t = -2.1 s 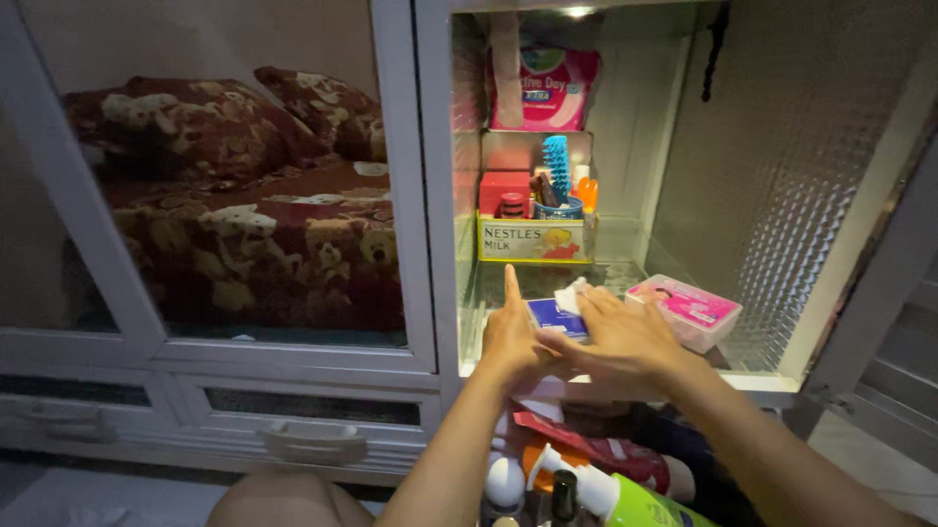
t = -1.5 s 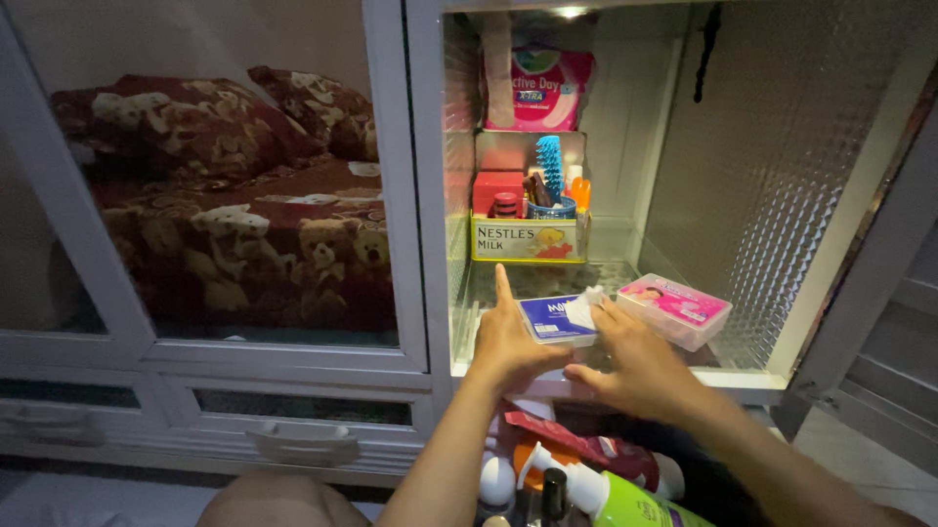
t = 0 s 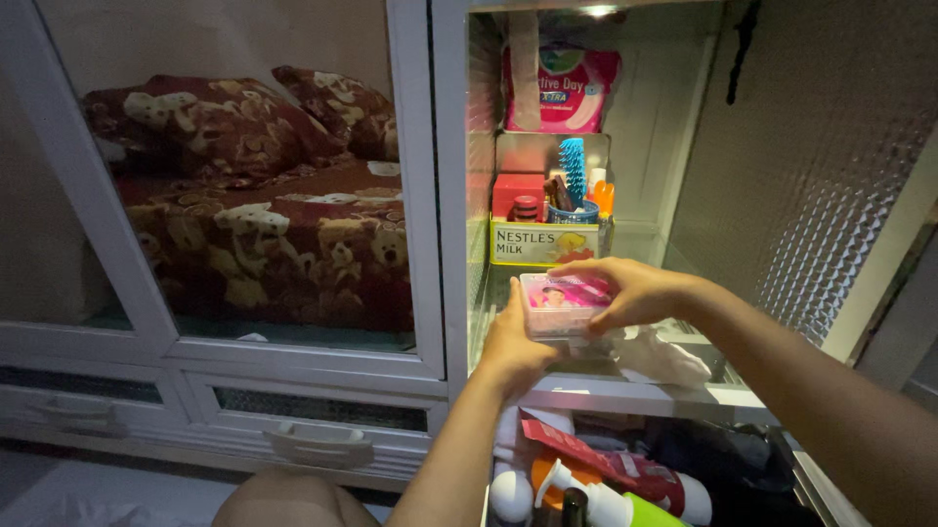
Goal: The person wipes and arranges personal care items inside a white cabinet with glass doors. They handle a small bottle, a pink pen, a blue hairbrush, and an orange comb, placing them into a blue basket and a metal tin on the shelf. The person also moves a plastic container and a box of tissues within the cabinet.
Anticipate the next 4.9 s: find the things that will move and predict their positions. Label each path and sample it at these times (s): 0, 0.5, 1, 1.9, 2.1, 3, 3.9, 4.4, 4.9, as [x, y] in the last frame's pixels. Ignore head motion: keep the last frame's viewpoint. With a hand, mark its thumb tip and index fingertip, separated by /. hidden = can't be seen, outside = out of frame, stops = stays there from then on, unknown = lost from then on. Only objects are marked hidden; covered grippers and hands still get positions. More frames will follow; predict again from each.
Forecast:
pink-lidded plastic box: [564, 302] [576, 288] [680, 250] [639, 203] [630, 196] [629, 196] [634, 202] stops
blue-lidded plastic box: [564, 335] [569, 325] [667, 283] [626, 226] [613, 218] [621, 218] [634, 224] stops
white wipe: [660, 357] [660, 357] [660, 357] [660, 357] [660, 357] [660, 357] [706, 334] [654, 275] [643, 242]
left hand: [572, 354]/[520, 278] [568, 346]/[516, 283] [586, 318]/[562, 285] [631, 329]/[616, 295] [631, 332]/[614, 289] [636, 327]/[616, 285] [619, 313]/[616, 304] [602, 304]/[593, 295] [601, 298]/[595, 289]
right hand: [595, 337]/[551, 275] [587, 336]/[578, 294] [685, 279]/[675, 258] [635, 236]/[632, 206] [617, 234]/[621, 200] [627, 234]/[629, 214] [654, 351]/[681, 334] [625, 289]/[625, 270] [613, 251]/[609, 247]

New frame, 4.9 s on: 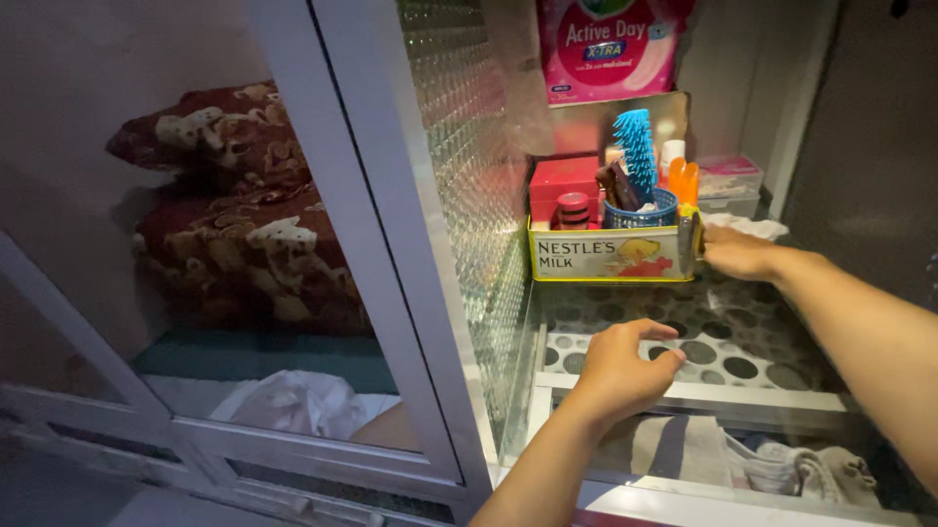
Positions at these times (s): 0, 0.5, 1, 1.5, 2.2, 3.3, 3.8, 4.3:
white wipe: [742, 228] [820, 265] [815, 442] [713, 337] [563, 312] outside outside outside
left hand: [680, 354]/[671, 335] [690, 374]/[677, 356] [703, 415]/[681, 383] [634, 359]/[597, 320] [608, 355]/[560, 317] outside/[761, 473] outside/[802, 435] outside
right hand: [698, 250]/[693, 241] [749, 292]/[789, 267] [753, 516]/[774, 437] [626, 395]/[660, 336] [540, 358]/[537, 322] outside/[862, 514] outside/[862, 496] unknown

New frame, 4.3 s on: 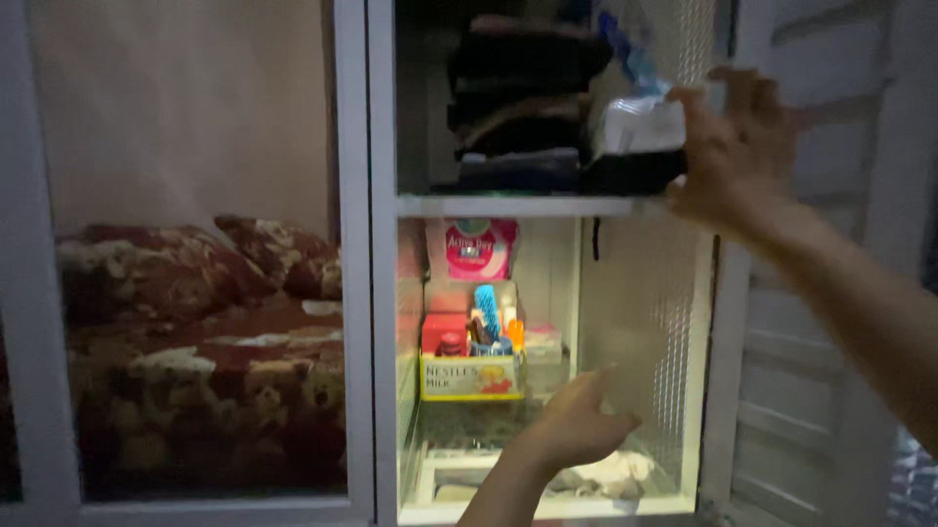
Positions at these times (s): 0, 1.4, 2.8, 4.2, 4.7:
Modis tissue pack: [639, 129] [582, 301] [470, 389] stops
clear plastic bag of toiletries: [630, 59] [616, 163] [586, 441] stops
black box: [638, 173] [638, 173] [633, 170] [561, 377] [556, 360]
left hand: [633, 420]/[617, 369] [503, 219]/[555, 265] [500, 392]/[481, 368] [539, 356]/[542, 364] [542, 361]/[542, 369]
right hand: [682, 194]/[683, 94] [650, 322]/[625, 266] [654, 203]/[647, 142] [578, 414]/[567, 363] [572, 389]/[561, 354]

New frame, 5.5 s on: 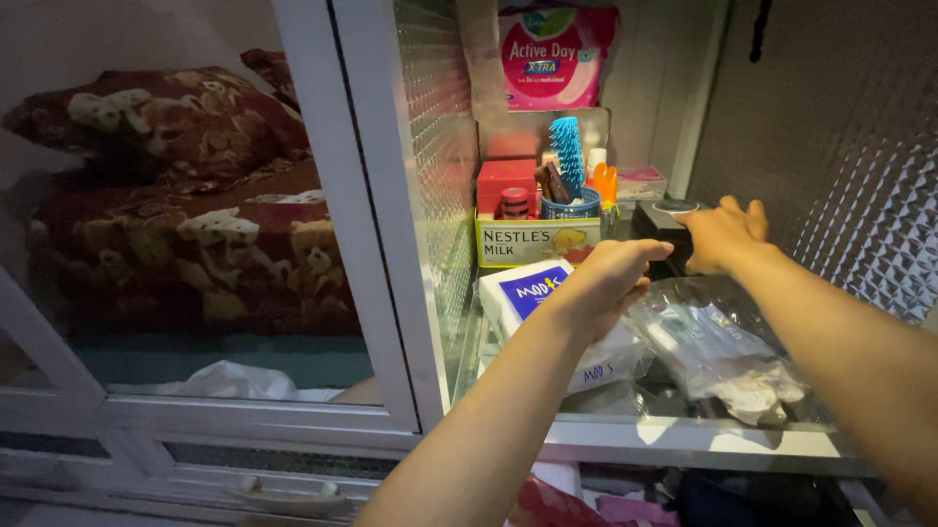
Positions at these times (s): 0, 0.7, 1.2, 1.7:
Modis tissue pack: [545, 310] [545, 310] [536, 337] [529, 333]
clear plastic bag of toiletries: [703, 337] [703, 337] [681, 350] [680, 359]
black box: [671, 231] [670, 223] [686, 244] [686, 244]
left hand: [667, 247]/[660, 256] [674, 252]/[678, 258] [596, 390]/[578, 310] [571, 375]/[588, 309]
right hand: [690, 269]/[673, 228] [679, 255]/[664, 224] [640, 332]/[624, 300] [678, 333]/[650, 285]

